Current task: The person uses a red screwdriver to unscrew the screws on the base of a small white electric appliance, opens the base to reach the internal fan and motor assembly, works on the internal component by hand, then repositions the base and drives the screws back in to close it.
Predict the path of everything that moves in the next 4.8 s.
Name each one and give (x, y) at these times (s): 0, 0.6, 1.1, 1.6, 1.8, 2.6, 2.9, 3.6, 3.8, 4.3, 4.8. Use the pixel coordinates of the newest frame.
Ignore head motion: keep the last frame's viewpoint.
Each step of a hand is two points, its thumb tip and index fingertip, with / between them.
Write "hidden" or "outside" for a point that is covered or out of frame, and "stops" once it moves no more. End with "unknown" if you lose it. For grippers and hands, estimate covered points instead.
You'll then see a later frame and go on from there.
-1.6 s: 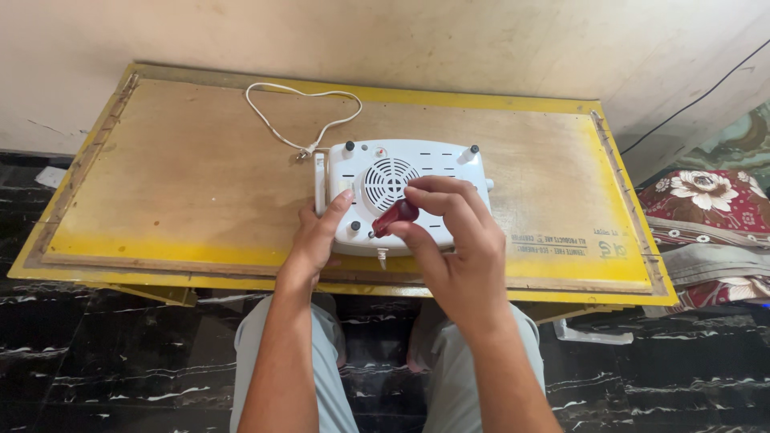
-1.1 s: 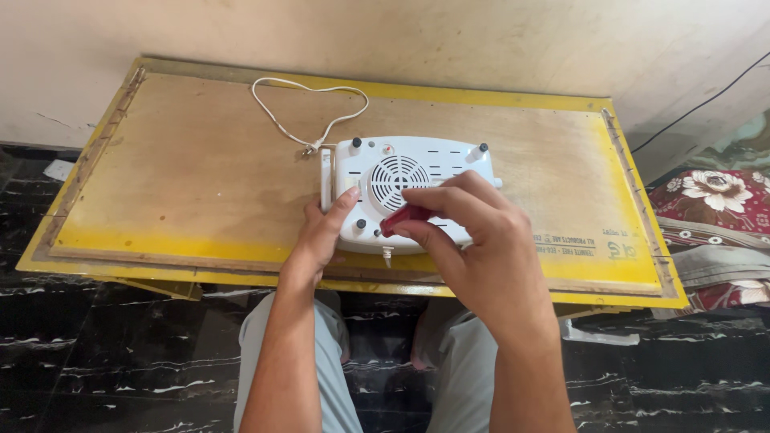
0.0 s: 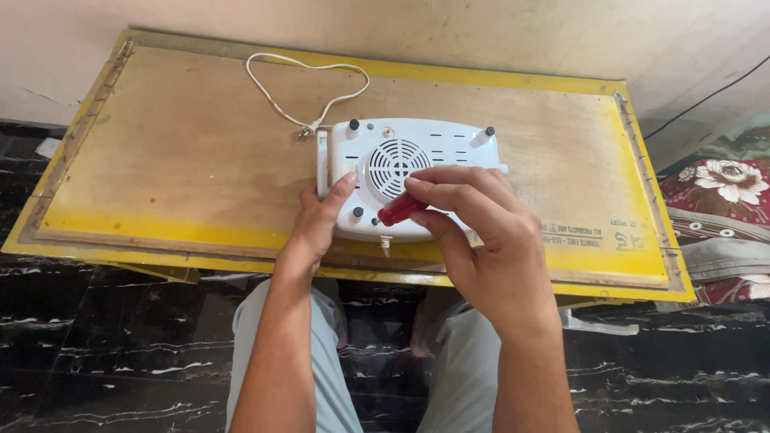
white electric appliance: (413, 178) (430, 188) (408, 192) (407, 190) (403, 184) (400, 191) (401, 188) (408, 185) (412, 185) (407, 195) (413, 193)
red-handled screwdriver: (395, 210) (425, 228) (389, 233) (381, 236) (375, 219) (368, 239) (374, 228) (391, 220) (399, 220) (397, 242) (459, 217)
left hand: (349, 180)/(322, 182) (370, 189)/(335, 193) (347, 196)/(320, 195) (344, 194)/(316, 195) (341, 185)/(313, 188) (335, 195)/(307, 198) (339, 193)/(312, 195) (347, 187)/(319, 191) (352, 189)/(320, 192) (345, 200)/(310, 202) (351, 202)/(306, 195)
right hand: (420, 211)/(415, 184) (451, 230)/(448, 199) (392, 233)/(414, 199) (417, 237)/(402, 209) (406, 211)/(390, 197) (398, 237)/(382, 212) (382, 228)/(388, 202) (411, 220)/(406, 183) (401, 226)/(422, 195) (370, 231)/(423, 240) (525, 195)/(547, 201)

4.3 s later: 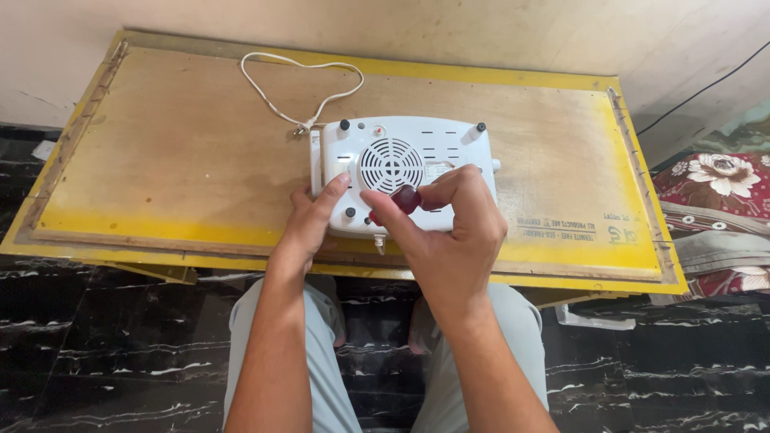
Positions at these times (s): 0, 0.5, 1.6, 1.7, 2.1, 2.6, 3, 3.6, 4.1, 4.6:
white electric appliance: (405, 174) (412, 173) (401, 192) (404, 190) (413, 188) stops
red-handled screwdriver: (396, 203) (456, 179) (385, 133) (377, 126) (354, 113) (362, 108) (366, 116) (353, 119) (349, 111) (355, 117)
left hand: (344, 178)/(309, 184) (350, 180)/(306, 178) (341, 213)/(315, 159) (341, 205)/(315, 154) (357, 184)/(316, 141) (352, 179)/(312, 136) (354, 183)/(315, 137) (353, 185)/(313, 139) (350, 184)/(307, 137) (349, 184)/(304, 136)
right hand: (369, 193)/(422, 201) (520, 154)/(543, 160) (398, 143)/(427, 126) (390, 136)/(406, 114) (378, 132)/(358, 96) (367, 116)/(371, 80) (365, 138)/(388, 105) (377, 137)/(367, 112) (381, 142)/(362, 106) (353, 134)/(364, 91)

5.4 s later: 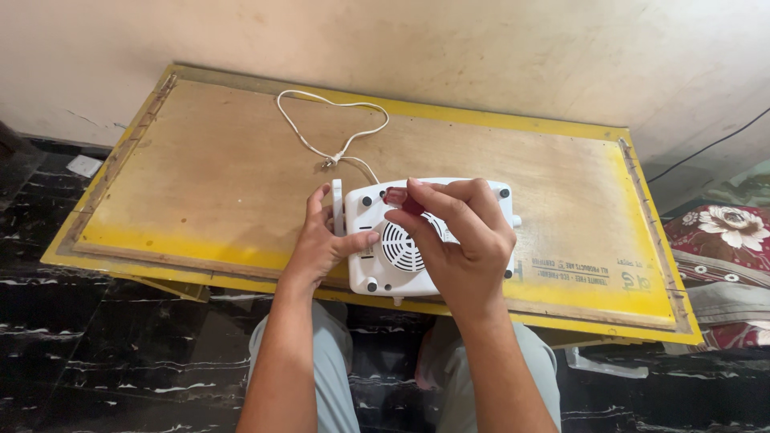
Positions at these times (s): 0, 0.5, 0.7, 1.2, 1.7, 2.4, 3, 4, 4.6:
left hand: (374, 238)/(327, 184) (378, 238)/(332, 185) (378, 239)/(331, 184) (382, 240)/(344, 186) (378, 240)/(342, 186) (377, 237)/(335, 183) (381, 234)/(346, 180) (384, 234)/(337, 181) (379, 233)/(334, 181)
right hand: (392, 209)/(407, 181) (425, 217)/(402, 194) (413, 209)/(419, 186) (433, 220)/(420, 196) (399, 213)/(421, 187) (411, 208)/(410, 181) (427, 207)/(402, 187) (407, 204)/(441, 188) (435, 212)/(402, 182)

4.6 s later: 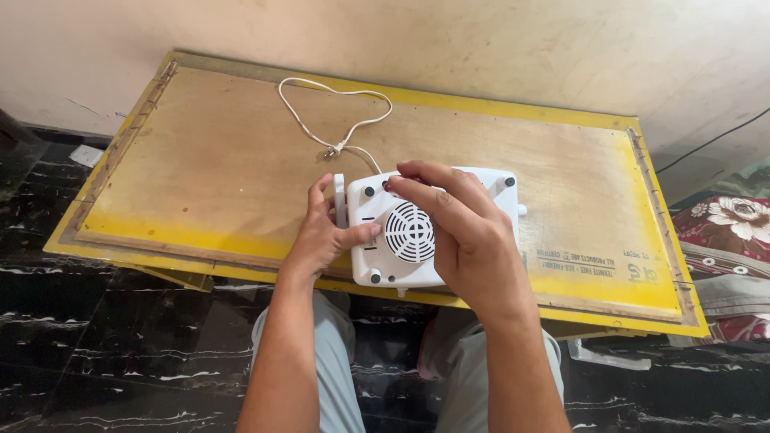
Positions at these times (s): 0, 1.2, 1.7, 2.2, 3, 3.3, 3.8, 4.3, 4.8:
red-handled screwdriver: (391, 185) (397, 189) (408, 188) (394, 189) (400, 195) (388, 198) (392, 201) (394, 202) (407, 196)
right hand: (434, 213)/(397, 179) (404, 202)/(407, 173) (411, 208)/(415, 173) (410, 196)/(395, 169) (380, 210)/(409, 172) (418, 210)/(389, 186) (421, 211)/(391, 186) (421, 208)/(395, 185) (413, 207)/(426, 179)

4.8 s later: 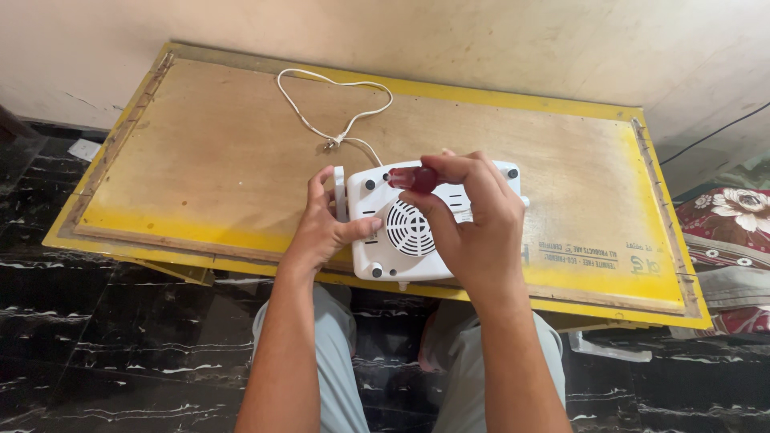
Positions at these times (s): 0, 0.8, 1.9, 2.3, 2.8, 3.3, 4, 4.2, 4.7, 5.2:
white electric appliance: (433, 220) (424, 213) (391, 199) stops
red-handled screwdriver: (407, 178) (629, 166) (622, 141) (613, 143) (589, 181) (573, 188) (595, 162) (598, 158) (597, 160) (564, 169)
left hand: (377, 226)/(331, 168) (361, 208)/(320, 156) (335, 181)/(314, 140) stops
right hand: (413, 190)/(427, 159) (663, 129)/(673, 127) (565, 177)/(592, 147) (530, 193)/(547, 160) (520, 229)/(513, 191) (503, 224)/(521, 191) (541, 226)/(523, 209) (533, 222)/(520, 202) (526, 224)/(520, 191) (508, 212)/(543, 217)

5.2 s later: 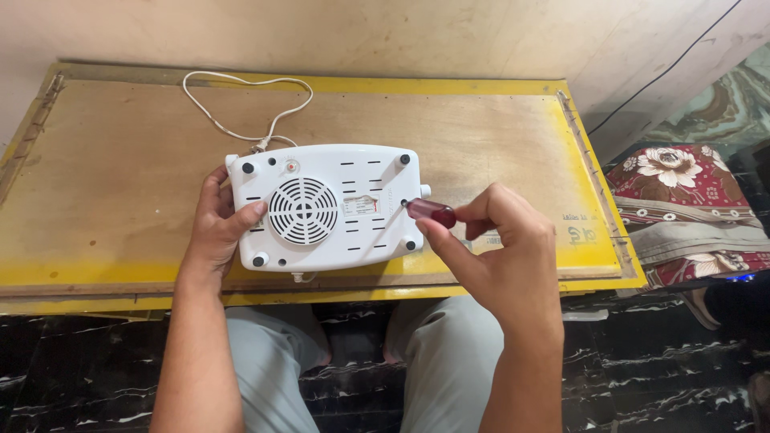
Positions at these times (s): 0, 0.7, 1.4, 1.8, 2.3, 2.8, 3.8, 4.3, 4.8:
white electric appliance: (327, 208) (332, 207) (334, 208) (334, 207) (333, 207) (335, 205) (360, 197) (359, 199) (356, 207)
red-handled screwdriver: (423, 209) (425, 214) (519, 182) (480, 194) (465, 212) (456, 173) stops
left hand: (260, 206)/(236, 164) (263, 204)/(240, 163) (244, 182)/(249, 168) (247, 182)/(253, 171) (204, 171)/(255, 190) (225, 172)/(263, 193) (275, 202)/(269, 149) (276, 225)/(268, 158) (265, 257)/(266, 164)
right hand: (428, 223)/(462, 225) (434, 228)/(441, 195) (535, 171)/(551, 180) (481, 207)/(499, 209) (464, 244)/(485, 234) (442, 177)/(434, 198) (460, 188)/(435, 178) (456, 189)/(436, 180) (456, 178)/(426, 180)

